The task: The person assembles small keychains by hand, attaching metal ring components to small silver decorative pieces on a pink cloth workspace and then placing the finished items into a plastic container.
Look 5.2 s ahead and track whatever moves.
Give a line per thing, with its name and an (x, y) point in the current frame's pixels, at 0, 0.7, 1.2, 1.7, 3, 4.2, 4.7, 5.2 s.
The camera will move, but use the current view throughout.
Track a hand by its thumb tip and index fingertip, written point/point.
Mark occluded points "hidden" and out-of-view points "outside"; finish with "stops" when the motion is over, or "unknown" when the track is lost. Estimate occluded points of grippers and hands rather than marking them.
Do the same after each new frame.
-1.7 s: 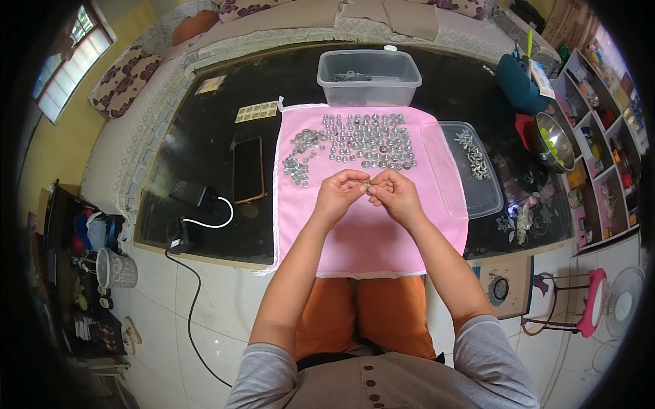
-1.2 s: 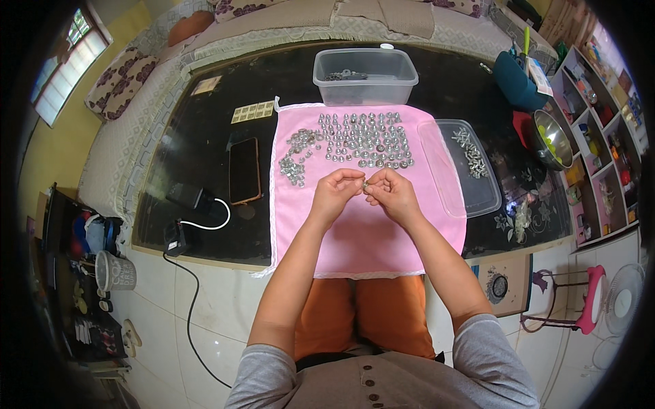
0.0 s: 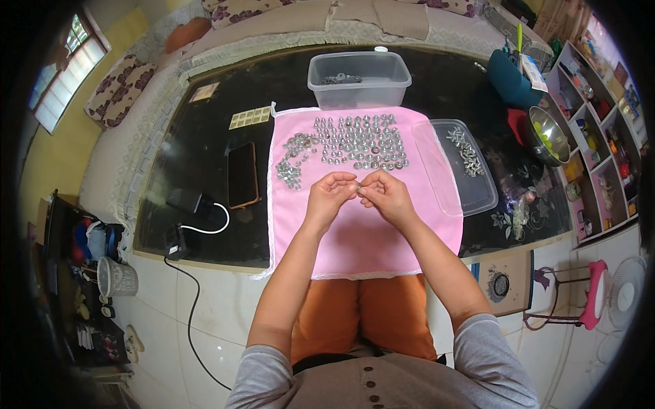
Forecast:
small silver bolt with washer and nut: (358, 187) (350, 164) stops
small silver bolt: hidden hidden hidden (449, 137) (358, 190) stops
left hand: (354, 185)/(354, 178) (346, 162)/(349, 157) (342, 187)/(342, 179) (342, 195)/(342, 187) (300, 168)/(300, 160) (291, 155)/(291, 152) stops
right hand: (362, 189)/(364, 188) (359, 189)/(361, 190) (358, 192)/(359, 192) (453, 135)/(453, 130) (358, 190)/(359, 187) (357, 190)/(357, 189) stops

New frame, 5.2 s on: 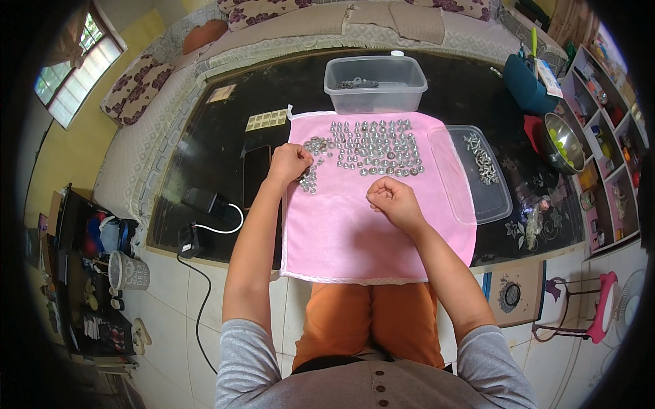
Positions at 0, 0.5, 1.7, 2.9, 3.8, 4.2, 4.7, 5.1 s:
small silver washer: hidden (314, 154) (370, 188) stops
left hand: (309, 161)/(307, 159) (314, 161)/(313, 149) (366, 188)/(365, 185) (366, 190)/(367, 185) (333, 169)/(329, 163) (364, 198)/(364, 191) stops

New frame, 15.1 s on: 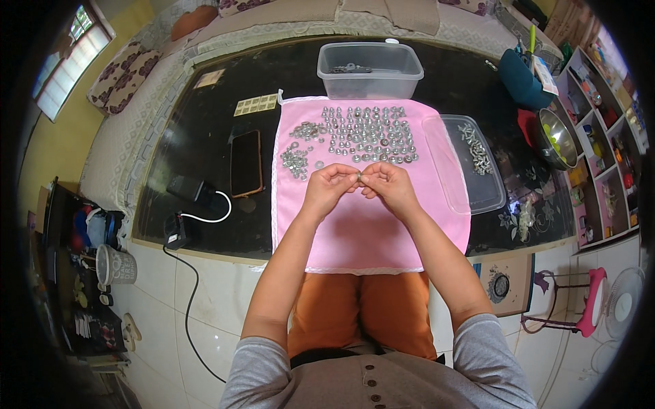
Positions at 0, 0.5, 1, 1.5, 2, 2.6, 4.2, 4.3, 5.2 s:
small silver bolt: (360, 178) (359, 178) (359, 177) (359, 176) (359, 177) (357, 175) (415, 164) stops
small silver washer: (360, 178) (359, 178) (359, 177) (359, 176) (359, 177) (357, 175) (415, 164) stops
left hand: (354, 177)/(355, 172) (354, 178)/(355, 172) (355, 180)/(354, 169) (355, 179)/(354, 165) (354, 179)/(353, 164) (353, 178)/(351, 166) (412, 162)/(416, 157) (413, 162)/(417, 157) (347, 195)/(349, 191)
right hand: (363, 177)/(363, 176) (364, 177)/(363, 178) (363, 179)/(363, 177) (364, 177)/(363, 177) (364, 177)/(363, 177) (367, 176)/(365, 177) (389, 197)/(388, 199) (389, 197)/(388, 199) (445, 148)/(443, 145)

